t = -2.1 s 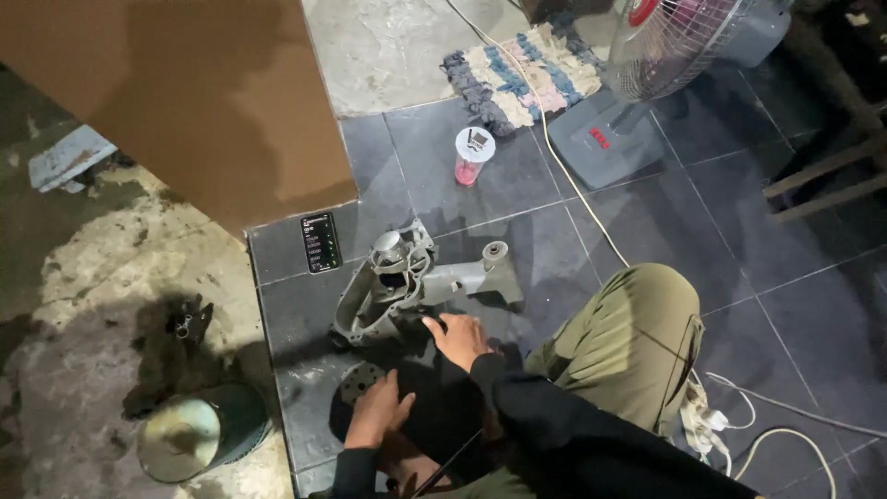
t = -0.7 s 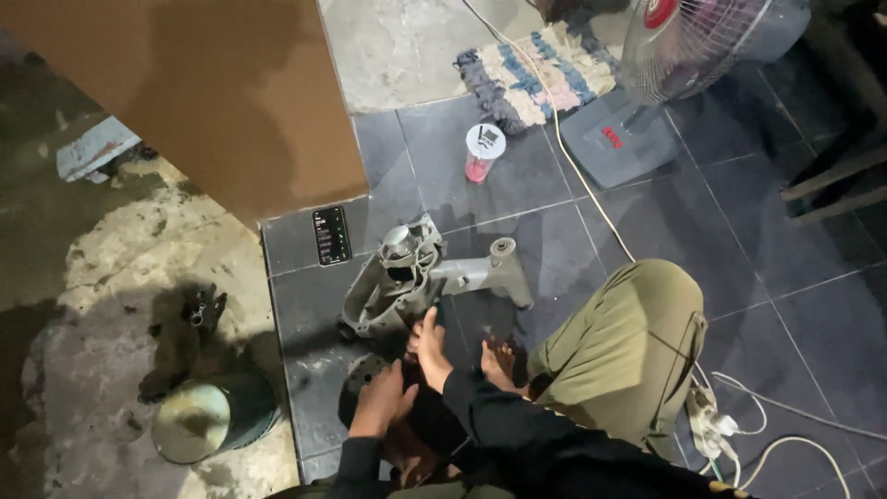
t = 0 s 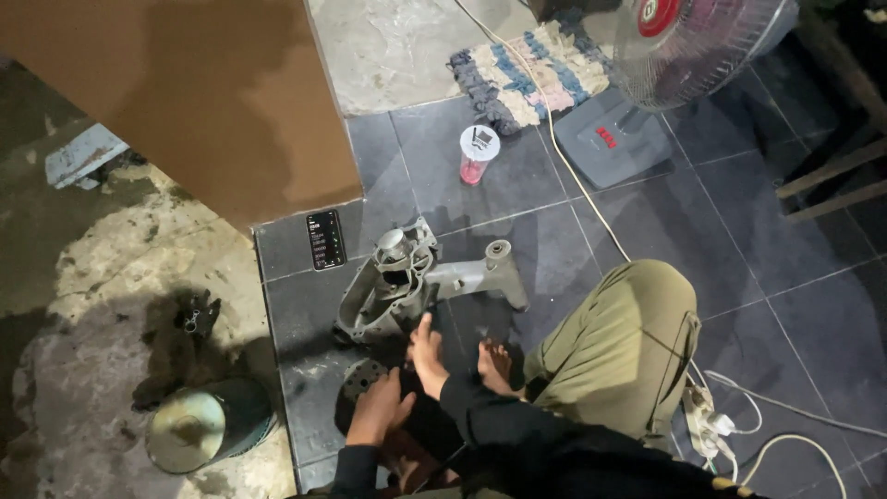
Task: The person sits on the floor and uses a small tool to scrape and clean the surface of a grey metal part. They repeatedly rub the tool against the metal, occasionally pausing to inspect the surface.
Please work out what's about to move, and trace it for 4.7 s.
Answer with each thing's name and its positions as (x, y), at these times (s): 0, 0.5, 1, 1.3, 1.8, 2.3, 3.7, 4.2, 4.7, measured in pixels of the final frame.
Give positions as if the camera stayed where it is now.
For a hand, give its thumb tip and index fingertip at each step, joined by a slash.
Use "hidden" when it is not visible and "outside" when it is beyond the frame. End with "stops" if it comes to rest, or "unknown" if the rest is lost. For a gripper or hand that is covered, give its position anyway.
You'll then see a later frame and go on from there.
small dark scraping tool: (428, 305) (433, 296) (433, 283) (435, 299) (433, 291) (430, 302) (432, 301) (435, 299) (431, 309)
left hand: (413, 395)/(398, 376) (415, 393)/(398, 372) (416, 392)/(399, 371) (416, 394)/(399, 374) (415, 393)/(399, 372) (416, 391)/(399, 372) (387, 356)/(371, 315) (395, 360)/(402, 350) (421, 398)/(406, 377)
right hand: (484, 347)/(446, 335) (435, 302)/(424, 330) (433, 289)/(424, 317) (433, 305)/(423, 334) (430, 302)/(429, 334) (427, 313)/(426, 343) (431, 311)/(418, 332) (431, 303)/(418, 326) (433, 316)/(425, 347)

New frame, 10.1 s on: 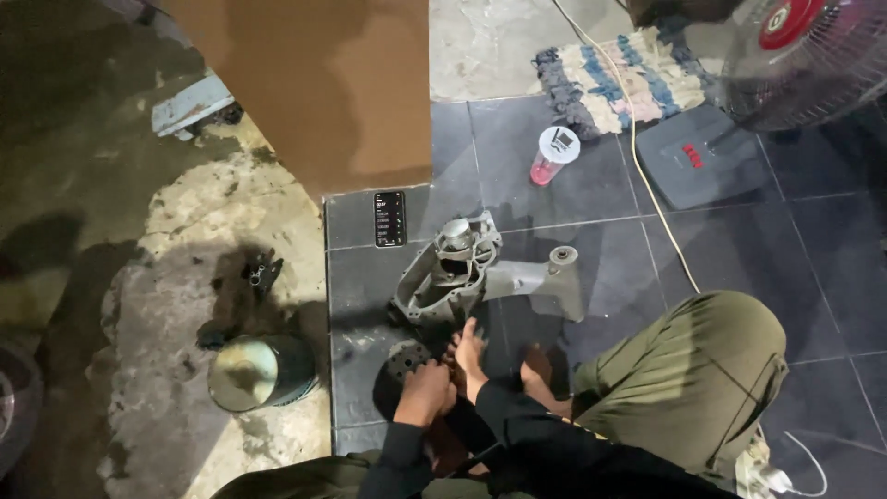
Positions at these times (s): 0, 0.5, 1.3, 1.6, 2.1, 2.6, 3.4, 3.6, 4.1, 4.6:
small dark scraping tool: (474, 312) (484, 302) (488, 298) (486, 296) (466, 313) (481, 307) (480, 304) (487, 299) (476, 308) (488, 298)
left hand: (451, 386)/(444, 383) (459, 388)/(448, 383) (458, 386)/(447, 367) (458, 385)/(446, 364) (454, 387)/(442, 383) (461, 387)/(450, 379) (458, 385)/(447, 378) (462, 384)/(451, 371) (457, 385)/(445, 385) (459, 384)/(447, 374)

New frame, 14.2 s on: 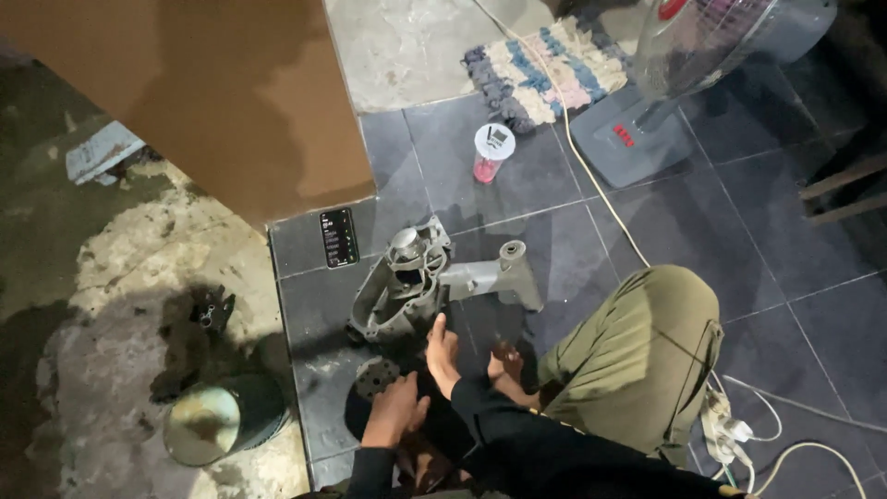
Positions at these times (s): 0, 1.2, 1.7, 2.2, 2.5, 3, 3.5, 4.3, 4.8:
left hand: (428, 400)/(414, 378) (426, 399)/(413, 380) (427, 398)/(414, 378) (427, 396)/(414, 375) (427, 397)/(414, 378) (429, 391)/(420, 372) (519, 387)/(528, 372) (506, 414)/(513, 401) (468, 436)/(478, 438)
right hand: (442, 318)/(441, 349) (447, 310)/(442, 339) (445, 312)/(441, 341) (445, 314)/(444, 343) (447, 316)/(444, 346) (449, 310)/(442, 342) (449, 302)/(447, 336) (448, 315)/(446, 349) (450, 313)/(442, 347)

